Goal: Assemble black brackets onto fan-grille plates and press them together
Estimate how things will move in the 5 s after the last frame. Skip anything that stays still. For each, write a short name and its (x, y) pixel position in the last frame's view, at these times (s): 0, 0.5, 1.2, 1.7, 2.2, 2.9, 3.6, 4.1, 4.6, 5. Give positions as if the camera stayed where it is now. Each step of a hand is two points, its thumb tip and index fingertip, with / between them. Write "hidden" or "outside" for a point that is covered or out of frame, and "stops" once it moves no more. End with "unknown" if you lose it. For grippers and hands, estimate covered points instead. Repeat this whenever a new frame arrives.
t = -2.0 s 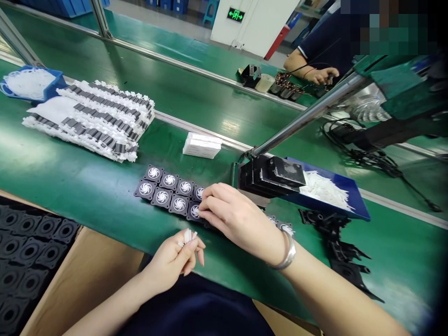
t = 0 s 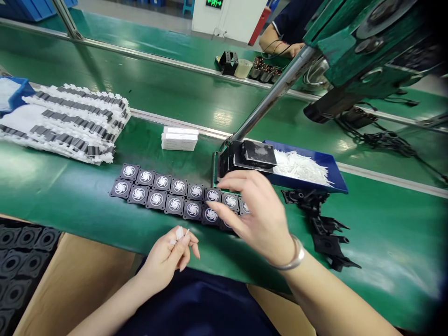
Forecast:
bunch of small white pins: (181, 233) (193, 234) (203, 240) (213, 247) (211, 239) (228, 251) (240, 255) (240, 246) (244, 253) (243, 254)
left hand: (190, 235)/(196, 248) (204, 237)/(210, 245) (213, 245)/(214, 254) (219, 248)/(222, 262) (220, 242)/(222, 251) (236, 257)/(231, 280) (251, 259)/(248, 281) (253, 250)/(251, 269) (255, 257)/(252, 275) (254, 257)/(257, 272)
right hand: (206, 208)/(211, 196) (232, 209)/(223, 206) (240, 212)/(242, 201) (240, 243)/(243, 251) (249, 220)/(244, 217) (239, 252)/(239, 258) (268, 256)/(276, 264) (277, 226)/(272, 226) (296, 260)/(294, 241) (312, 244)/(309, 249)

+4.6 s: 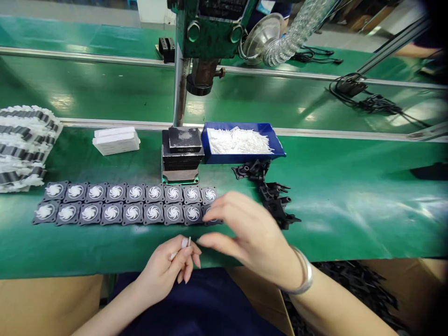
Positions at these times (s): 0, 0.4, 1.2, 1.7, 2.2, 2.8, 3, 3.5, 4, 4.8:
bunch of small white pins: (185, 243) (186, 244) (187, 242) (188, 244) (190, 244) (194, 247) (193, 248) (197, 248) (197, 257) (200, 250)
left hand: (191, 244)/(195, 262) (192, 245)/(201, 257) (194, 243)/(202, 253) (195, 245)/(203, 255) (196, 245)/(203, 256) (200, 248)/(206, 261) (199, 248)/(205, 261) (205, 251)/(207, 270) (222, 269)/(210, 288) (213, 264)/(210, 268)
right hand: (199, 241)/(204, 222) (221, 220)/(221, 226) (252, 207)/(267, 213) (221, 211)/(218, 211) (217, 213)/(221, 216) (217, 221)/(212, 211) (218, 213)/(216, 216) (209, 247)/(204, 226) (189, 276)/(192, 259) (200, 264)/(198, 259)

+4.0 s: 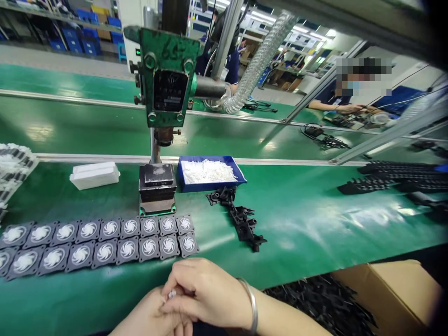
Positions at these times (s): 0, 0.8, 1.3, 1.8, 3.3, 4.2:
bunch of small white pins: (171, 294) (176, 286) hidden hidden hidden hidden
black fan-grille plate with white swirl: (188, 245) (188, 245) (188, 245) (188, 245) (188, 245) (183, 276)
black plastic bracket: hidden hidden hidden hidden (248, 230) (204, 249)
left hand: (194, 303)/(186, 333) (187, 300)/(188, 308) unknown
right hand: (161, 318)/(166, 298) (173, 302)/(172, 297) (203, 163)/(202, 168) (202, 197)/(199, 187) (243, 224)/(252, 215) (207, 264)/(207, 250)

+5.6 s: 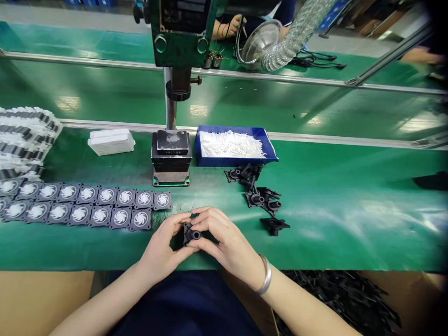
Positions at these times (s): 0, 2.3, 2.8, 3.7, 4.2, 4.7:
black fan-grille plate with white swirl: (190, 236) (172, 138) (170, 137) (194, 183) hidden hidden
black plastic bracket: (195, 233) (174, 130) (171, 128) (199, 182) hidden hidden
left hand: (195, 245)/(190, 218) (178, 134)/(167, 114) (176, 132)/(166, 113) (193, 194)/(187, 172) (28, 192)/(22, 178) (33, 194)/(41, 183)

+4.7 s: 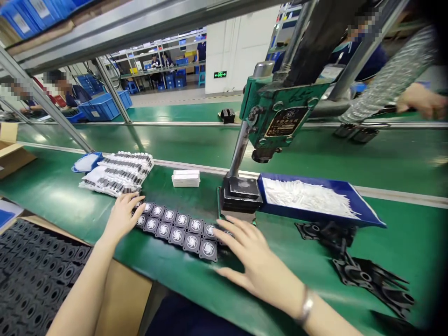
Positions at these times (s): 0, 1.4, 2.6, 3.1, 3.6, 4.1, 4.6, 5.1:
black fan-grille plate with white swirl: (230, 237) (230, 237) (230, 237) (230, 237) (216, 247) (246, 272) (247, 278) (244, 275)
black plastic bracket: hidden (358, 268) (296, 250) (288, 257) (279, 264) (290, 267) (272, 272) (249, 279)
green manual press: (280, 123) (280, 123) (285, 113) (273, 122) stops
left hand: (143, 204)/(145, 198) (194, 247)/(199, 226) unknown
right hand: (226, 267)/(219, 233) (355, 271)/(361, 272) (250, 246)/(249, 223) (282, 248)/(277, 231) (278, 268)/(274, 260) (289, 267)/(288, 261) (269, 274)/(272, 269) (245, 283)/(246, 272)

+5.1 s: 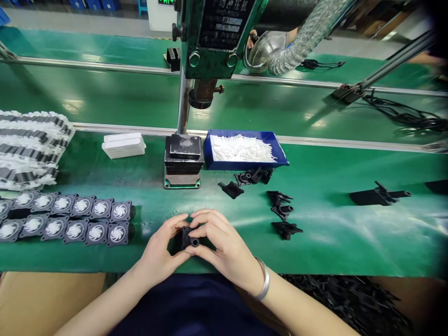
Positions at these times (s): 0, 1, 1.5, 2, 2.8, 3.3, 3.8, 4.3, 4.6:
black fan-grille plate with white swirl: (188, 240) (186, 226) (185, 132) (185, 133) (298, 185) (392, 186) (397, 195) hidden hidden
black plastic bracket: (193, 240) (188, 224) (187, 124) (187, 125) (301, 180) (394, 182) (398, 193) hidden hidden
black plastic bracket: (279, 198) (279, 198) (279, 198) (279, 198) (279, 198) (279, 198) (279, 198) (287, 197) (241, 224)
left hand: (191, 247)/(186, 218) (187, 241)/(189, 217) (195, 139)/(188, 120) (196, 138)/(187, 121) (249, 227)/(252, 201) unknown
right hand: (188, 249)/(189, 239) (211, 234)/(207, 194) unknown

